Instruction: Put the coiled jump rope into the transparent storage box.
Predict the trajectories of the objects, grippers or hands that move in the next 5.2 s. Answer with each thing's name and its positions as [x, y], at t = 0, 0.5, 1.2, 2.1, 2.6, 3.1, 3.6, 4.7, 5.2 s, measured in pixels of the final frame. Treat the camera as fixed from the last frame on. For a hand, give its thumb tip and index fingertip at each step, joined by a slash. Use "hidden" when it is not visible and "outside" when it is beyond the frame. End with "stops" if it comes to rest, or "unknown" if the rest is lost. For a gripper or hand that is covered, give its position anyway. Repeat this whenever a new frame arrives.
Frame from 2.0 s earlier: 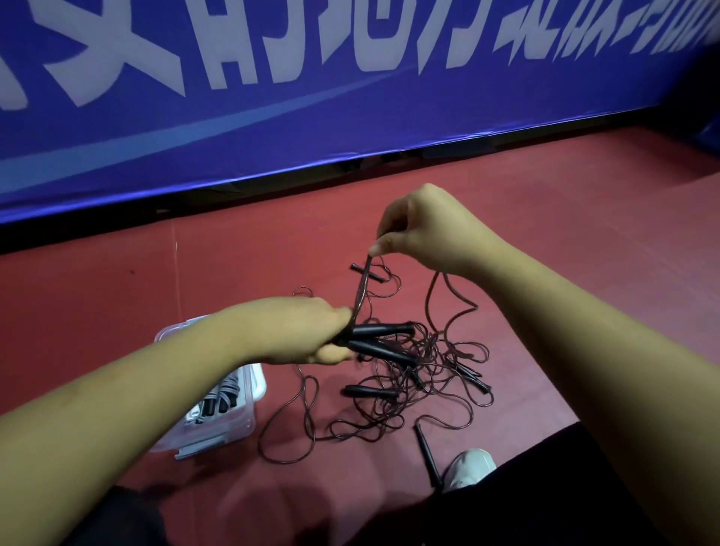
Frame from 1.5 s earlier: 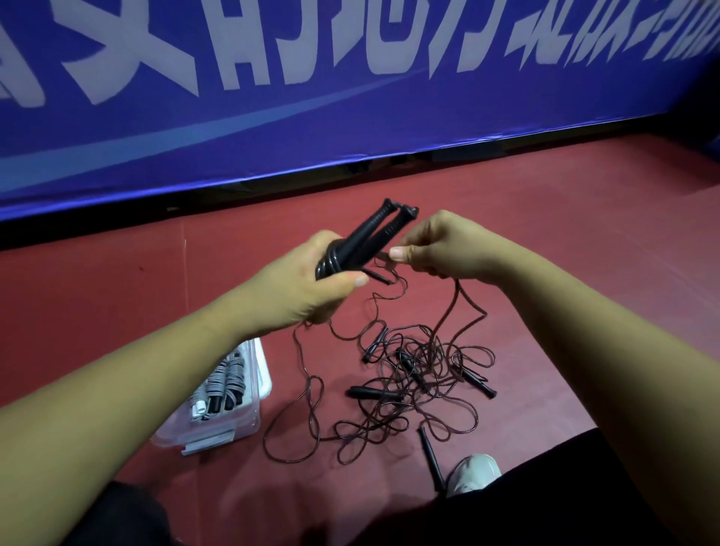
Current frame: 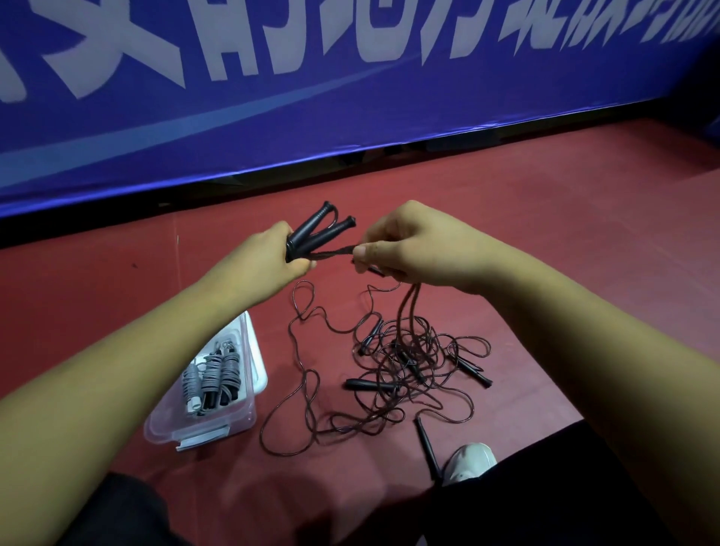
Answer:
black jump rope: [302, 243] [335, 293] [338, 241] [291, 215] [286, 214] [338, 272] [356, 301] [290, 210] [298, 224]
left hand: [314, 259]/[293, 246] [342, 310]/[319, 300] [347, 271]/[352, 220] [307, 228]/[289, 215] [304, 229]/[282, 215] [356, 293]/[316, 275] [357, 315]/[363, 290] [312, 214]/[297, 207] [313, 234]/[303, 213]
right hand: [354, 249]/[362, 271] [366, 242]/[371, 249] [372, 241]/[382, 253] [354, 238]/[353, 259] [363, 240]/[366, 258] [366, 256]/[367, 262] [358, 248]/[361, 240] [351, 237]/[360, 248] [356, 246]/[362, 260]

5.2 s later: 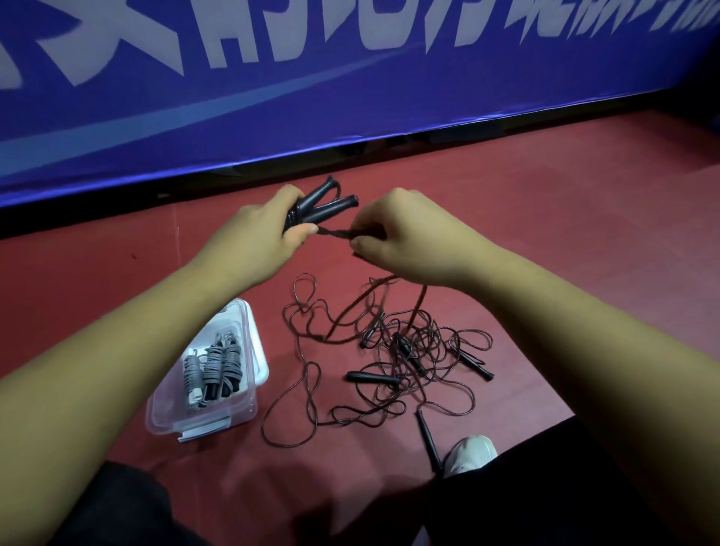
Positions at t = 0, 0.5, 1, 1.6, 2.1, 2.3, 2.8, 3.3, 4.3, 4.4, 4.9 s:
black jump rope: [300, 214] [336, 266] [350, 279] [312, 209] [279, 196] [282, 216] [325, 263] [319, 290] [317, 241] [307, 222] [278, 199]
left hand: [315, 224]/[305, 203] [345, 284]/[335, 263] [362, 298]/[347, 290] [326, 211]/[321, 206] [296, 202]/[286, 188] [297, 226]/[285, 205] [343, 286]/[330, 263] [320, 309]/[318, 295] [334, 269]/[346, 196] [326, 246]/[341, 185] [304, 213]/[291, 190]
right hand: [360, 237]/[366, 251] [351, 222]/[357, 226] [361, 231]/[368, 221] [362, 235]/[360, 259] [351, 237]/[347, 264] [342, 244]/[345, 272] [365, 226]/[352, 232] [353, 258]/[357, 246] [365, 229]/[377, 256] [358, 226]/[362, 252] [346, 237]/[352, 258]

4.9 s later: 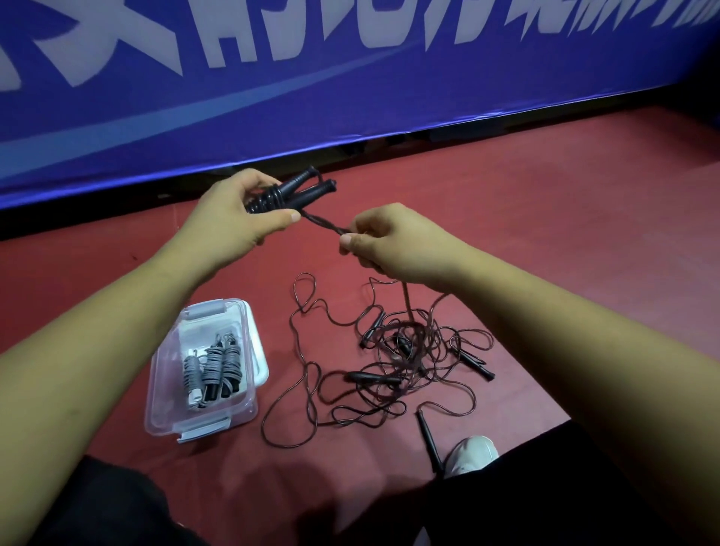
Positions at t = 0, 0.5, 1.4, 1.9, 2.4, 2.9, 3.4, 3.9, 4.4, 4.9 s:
black jump rope: [273, 199] [264, 214] [329, 296] [302, 222] [246, 188] [267, 216] [320, 278] [329, 268] [273, 199] [239, 194]
left hand: [300, 213]/[287, 190] [278, 230]/[262, 205] [352, 314]/[333, 302] [325, 231]/[336, 197] [270, 199]/[251, 181] [285, 232]/[266, 205] [350, 299]/[315, 280] [355, 283]/[345, 245] [292, 183]/[295, 176] [265, 191]/[260, 181]
right hand: [343, 237]/[349, 258] [335, 254]/[350, 272] [358, 216]/[372, 221] [354, 225]/[368, 253] [332, 245]/[335, 265] [333, 245]/[338, 263] [346, 208]/[353, 222] [356, 202]/[369, 222] [339, 212]/[349, 246] [340, 247]/[339, 261]

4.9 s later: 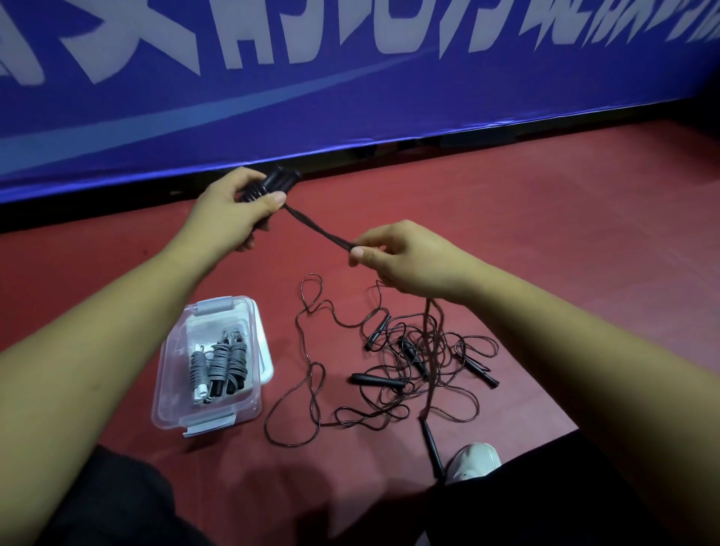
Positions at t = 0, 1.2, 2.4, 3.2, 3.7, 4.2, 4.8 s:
black jump rope: [259, 194] [297, 230] [326, 230] [310, 230] [335, 270] [339, 259] [316, 226]
left hand: [283, 191]/[279, 181] [308, 244]/[294, 216] [355, 236]/[354, 219] [337, 238]/[331, 224] [363, 287]/[345, 269] [368, 267]/[353, 256] [343, 233]/[338, 215]
right hand: [355, 249]/[353, 263] [347, 269]/[355, 263] [374, 250]/[370, 271] [360, 239]/[357, 245] [353, 234]/[353, 238] [361, 230]/[366, 241] [358, 251]/[351, 266]

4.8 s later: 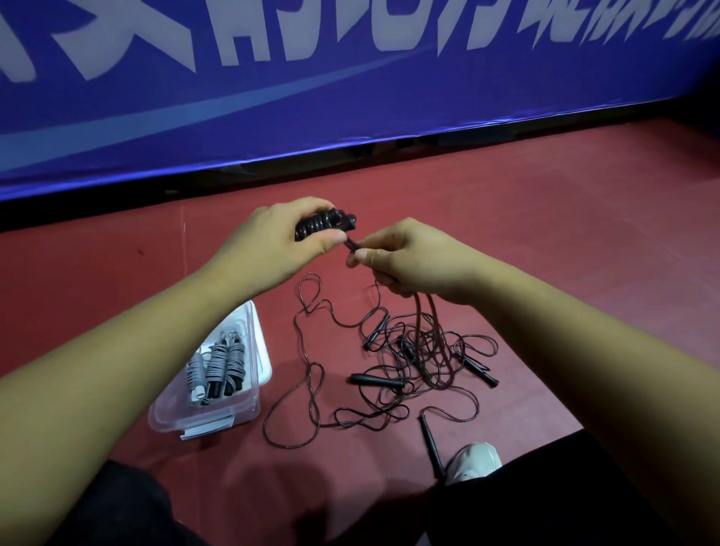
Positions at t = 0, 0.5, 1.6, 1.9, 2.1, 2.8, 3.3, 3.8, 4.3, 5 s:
black jump rope: [315, 225] [327, 252] [308, 250] [320, 266] [323, 278] [331, 278] [337, 296] [322, 272] [304, 262] [314, 255]
left hand: [343, 232]/[338, 214] [351, 267]/[341, 240] [321, 184]/[331, 207] [330, 198]/[353, 232] [344, 208]/[366, 237] [364, 220]/[367, 256] [368, 237]/[376, 271] [346, 210]/[354, 240] [350, 245]/[343, 223] [346, 214]/[346, 222]
right hand: [358, 251]/[351, 266] [373, 260]/[377, 275] [365, 224]/[366, 260] [372, 196]/[359, 181] [366, 219]/[354, 213] [388, 220]/[390, 214] [387, 240]/[391, 238] [404, 236]/[394, 238] [375, 248]/[378, 254] [373, 255]/[358, 235]

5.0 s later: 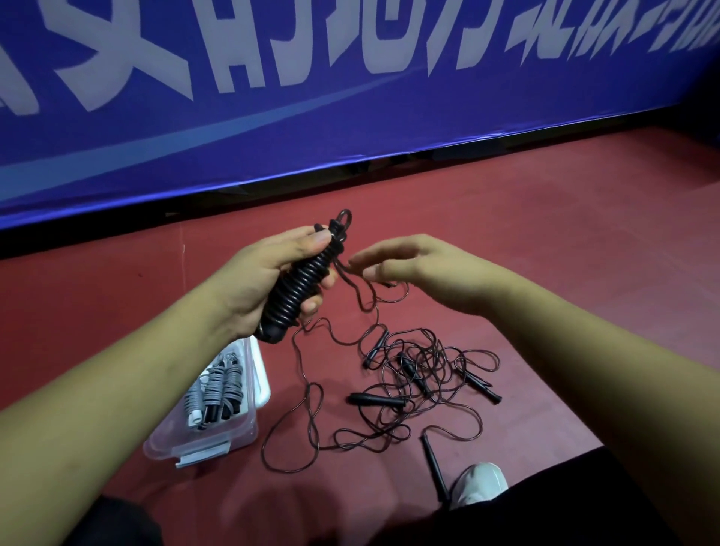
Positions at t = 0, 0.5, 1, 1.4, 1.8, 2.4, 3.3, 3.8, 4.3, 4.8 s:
black jump rope: [300, 281] [290, 287] [307, 290] [319, 310] [320, 291] [310, 283] [306, 284] [299, 284] [301, 286] [319, 267]
left hand: [332, 241]/[332, 248] [328, 242]/[330, 249] [338, 299]/[336, 295] [356, 348]/[313, 321] [353, 299]/[338, 312] [318, 216]/[340, 222] [318, 214]/[348, 223] [309, 210]/[345, 220] [325, 221]/[344, 220] [363, 261]/[363, 237]
right hand: [361, 278]/[346, 258] [354, 265]/[354, 272] [341, 265]/[334, 266] [350, 289]/[346, 294] [353, 276]/[359, 286] [362, 233]/[364, 239] [365, 216]/[346, 196] [358, 208]/[336, 200] [347, 228]/[343, 233] [358, 247]/[361, 243]

